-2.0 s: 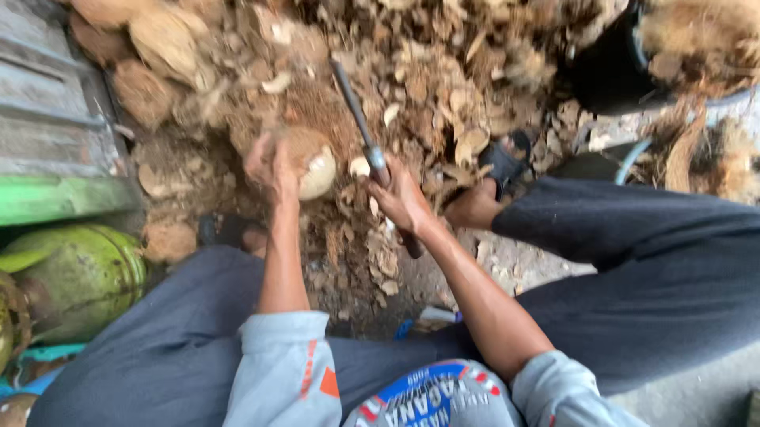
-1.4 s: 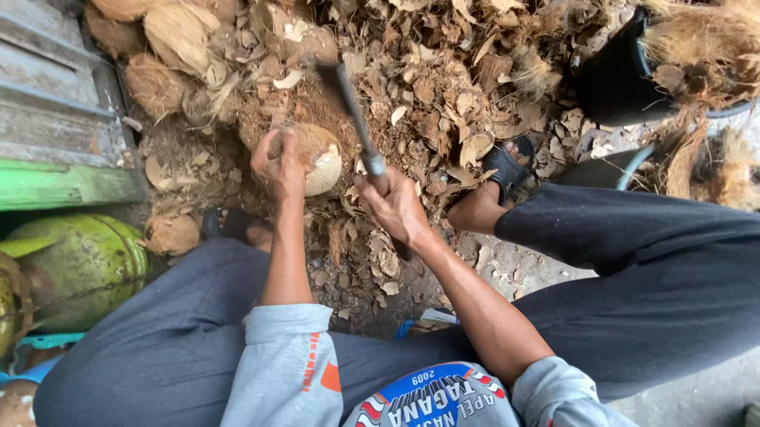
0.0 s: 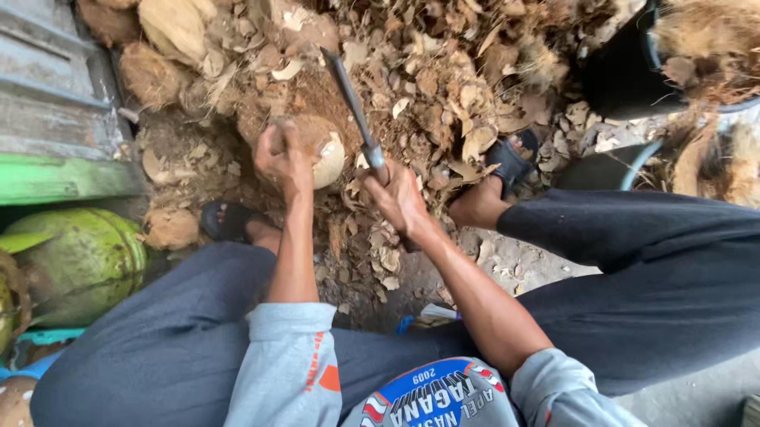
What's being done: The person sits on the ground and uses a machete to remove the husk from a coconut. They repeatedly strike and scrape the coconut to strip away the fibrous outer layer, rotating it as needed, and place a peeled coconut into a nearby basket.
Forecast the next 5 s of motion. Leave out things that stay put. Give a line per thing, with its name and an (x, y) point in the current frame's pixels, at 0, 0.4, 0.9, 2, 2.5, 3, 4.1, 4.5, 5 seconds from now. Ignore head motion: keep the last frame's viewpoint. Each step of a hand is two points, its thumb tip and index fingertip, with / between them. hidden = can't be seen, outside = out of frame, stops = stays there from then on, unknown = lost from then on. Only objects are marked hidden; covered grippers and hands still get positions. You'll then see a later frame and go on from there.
partly peeled coconut: (311, 152) (314, 150) (314, 148) (321, 154) (315, 171) (309, 165) (309, 156) (311, 153) (318, 140)
machete with wooden handle: (372, 153) (377, 151) (385, 151) (370, 176) (372, 196) (361, 181) (387, 155) (383, 161) (397, 149)
left hand: (285, 121)/(283, 118) (290, 125)/(280, 126) (297, 121)/(290, 119) (306, 129)/(292, 131) (297, 142)/(281, 142) (290, 140)/(280, 140) (286, 124)/(281, 119) (289, 115)/(286, 117) (296, 120)/(287, 117)
right hand: (364, 180)/(374, 189) (374, 184)/(383, 187) (370, 179)/(377, 191) (372, 199)/(366, 183) (363, 215)/(378, 218) (360, 202)/(360, 178) (378, 188)/(388, 189) (373, 185)/(386, 197) (379, 180)/(380, 194)

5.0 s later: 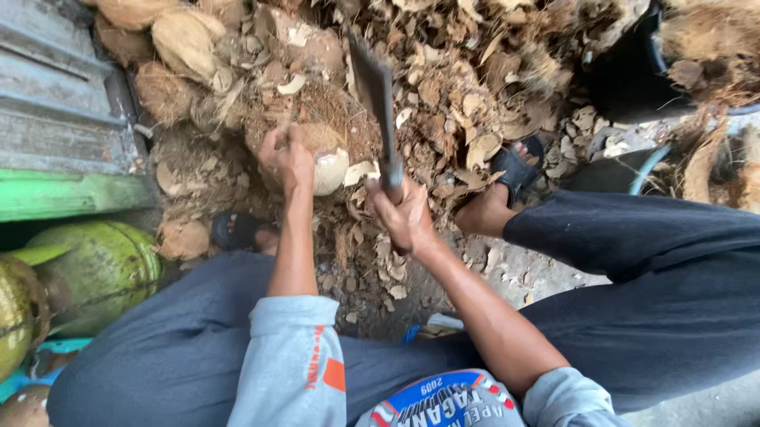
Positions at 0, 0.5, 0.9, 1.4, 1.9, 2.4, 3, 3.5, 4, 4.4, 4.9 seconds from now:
partly peeled coconut: (316, 160) (320, 161) (317, 170) (307, 180) (310, 174) (306, 172) (308, 186) (303, 185) (303, 188) (308, 189) (304, 181)
machete with wooden handle: (391, 166) (380, 177) (374, 189) (372, 182) (382, 177) (360, 193) (370, 203) (369, 201) (375, 180) (382, 190) (358, 202)
left hand: (294, 143)/(285, 140) (297, 131)/(295, 135) (292, 146)/(293, 151) (275, 161)/(274, 161) (278, 148)/(280, 158) (275, 142)/(280, 153) (273, 148)/(268, 156) (295, 160)/(268, 157) (275, 166)/(273, 164) (283, 168)/(280, 167) (280, 160)/(276, 160)
right hand: (375, 197)/(376, 211) (370, 207)/(373, 212) (369, 214)/(376, 211) (364, 210)/(374, 224) (364, 211)/(375, 223) (374, 205)/(368, 201) (360, 218)/(374, 229) (382, 216)/(374, 221) (365, 207)/(383, 219) (361, 219)/(371, 229) (360, 216)/(367, 211)

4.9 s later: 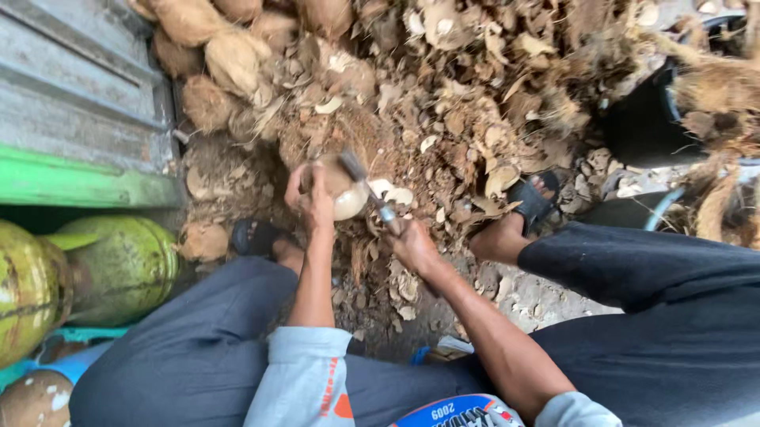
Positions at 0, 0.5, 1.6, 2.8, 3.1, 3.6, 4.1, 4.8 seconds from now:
partly peeled coconut: (336, 187) (332, 193) (346, 169) (352, 167) (344, 171) (338, 184) (348, 177) (354, 173)
machete with wooden handle: (386, 212) (394, 209) (397, 196) (404, 195) (389, 203) (400, 198) (405, 188) (405, 191)
left hand: (316, 165)/(312, 164) (311, 168)/(308, 169) (328, 143)/(323, 147) (340, 141)/(332, 151) (347, 156)/(304, 149) (344, 165)/(308, 154) (335, 147)/(327, 146) (349, 143)/(330, 142)
right hand: (386, 226)/(393, 222) (388, 233)/(392, 235) (393, 226)/(397, 235) (393, 224)/(399, 231) (388, 221)/(395, 218) (396, 222)/(401, 224) (396, 211)/(416, 224) (395, 213)/(404, 216)

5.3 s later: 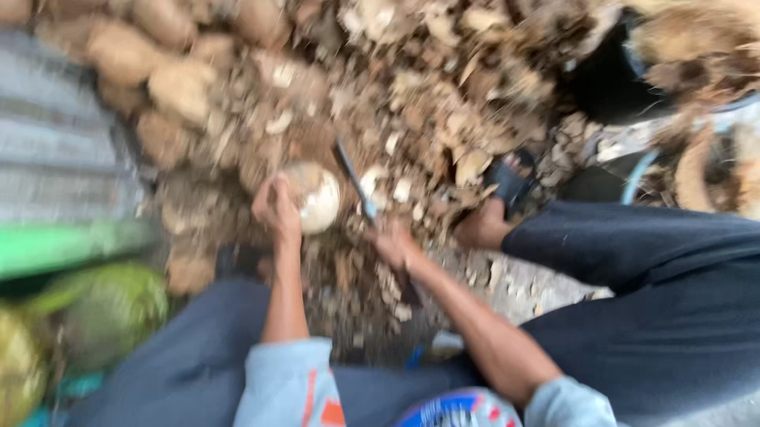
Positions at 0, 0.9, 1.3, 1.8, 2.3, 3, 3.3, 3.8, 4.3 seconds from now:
partly peeled coconut: (308, 198) (305, 199) (306, 199) (306, 200) (306, 183) (305, 195) (311, 179) (300, 191) (296, 193)
machete with wooden handle: (369, 208) (360, 209) (359, 212) (357, 213) (370, 201) (365, 205) (367, 188) (362, 196) (371, 197)
left hand: (280, 173)/(281, 171) (283, 177)/(269, 179) (288, 179)/(270, 179) (282, 179)/(271, 173) (286, 169)/(270, 166) (281, 172)/(265, 170) (314, 173)/(279, 160) (298, 173)/(271, 163) (279, 186)/(249, 172)
right hand: (361, 220)/(376, 202) (359, 231)/(371, 241) (358, 231)/(366, 242) (359, 237)/(368, 237) (364, 231)/(371, 230) (369, 228)/(372, 226) (366, 220)/(372, 225) (353, 217)/(370, 225) (368, 229)/(373, 229)

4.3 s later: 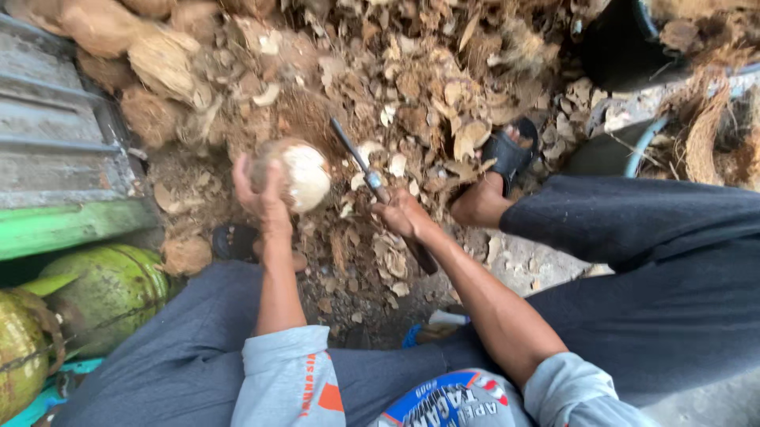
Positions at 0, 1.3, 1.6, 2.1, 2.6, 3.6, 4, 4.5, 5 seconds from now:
machete with wooden handle: (372, 179) (365, 191) (375, 187) (372, 173) (371, 166) (354, 192) (361, 195) (375, 152) (375, 178)
left hand: (276, 168)/(246, 154) (293, 151)/(270, 140) (291, 161)/(273, 142) (297, 155)/(280, 148) (292, 151)/(279, 143) (288, 154)/(273, 144) (286, 155)/(270, 145) (293, 159)/(260, 170) (290, 145)/(273, 141)
right hand: (369, 212)/(375, 212) (373, 208)/(379, 215) (382, 214)/(374, 207) (361, 204)/(379, 213) (359, 201)/(370, 212) (353, 207)/(363, 218) (354, 204)/(361, 214) (362, 183)/(375, 170) (370, 201)/(379, 200)

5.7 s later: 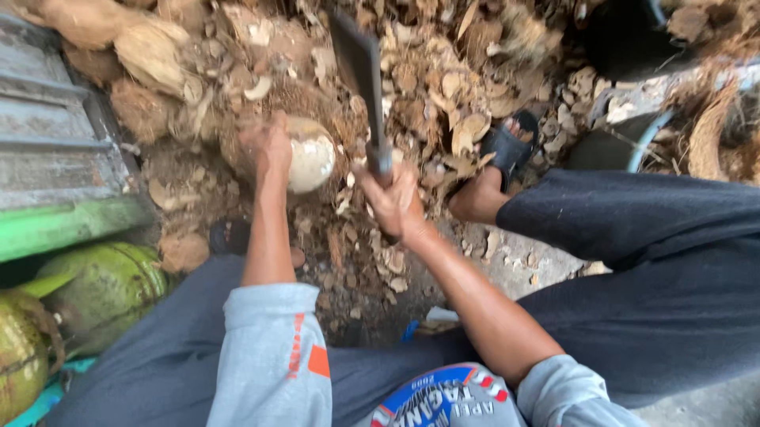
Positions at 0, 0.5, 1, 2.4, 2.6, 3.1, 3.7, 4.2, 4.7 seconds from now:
partly peeled coconut: (298, 155) (295, 156) (287, 155) (295, 182) (310, 181) (294, 173) (305, 182) (291, 184) (296, 178)
machete with wooden handle: (379, 154) (357, 160) (349, 166) (353, 186) (355, 180) (350, 193) (356, 196) (358, 182) (363, 183)
left hand: (280, 118)/(282, 145) (270, 119)/(277, 139) (257, 131)/(269, 132) (263, 160)/(262, 157) (291, 154)/(272, 147) (252, 151)/(267, 152) (264, 160)/(276, 161) (268, 156)/(261, 157) (269, 155)/(270, 156)
right hand: (360, 169)/(371, 193) (351, 190)/(368, 198) (347, 191)/(360, 193) (353, 201)/(364, 204) (352, 208)/(369, 213) (346, 215)/(360, 223) (353, 216)/(357, 216) (352, 208)/(357, 211) (347, 207)/(360, 219)

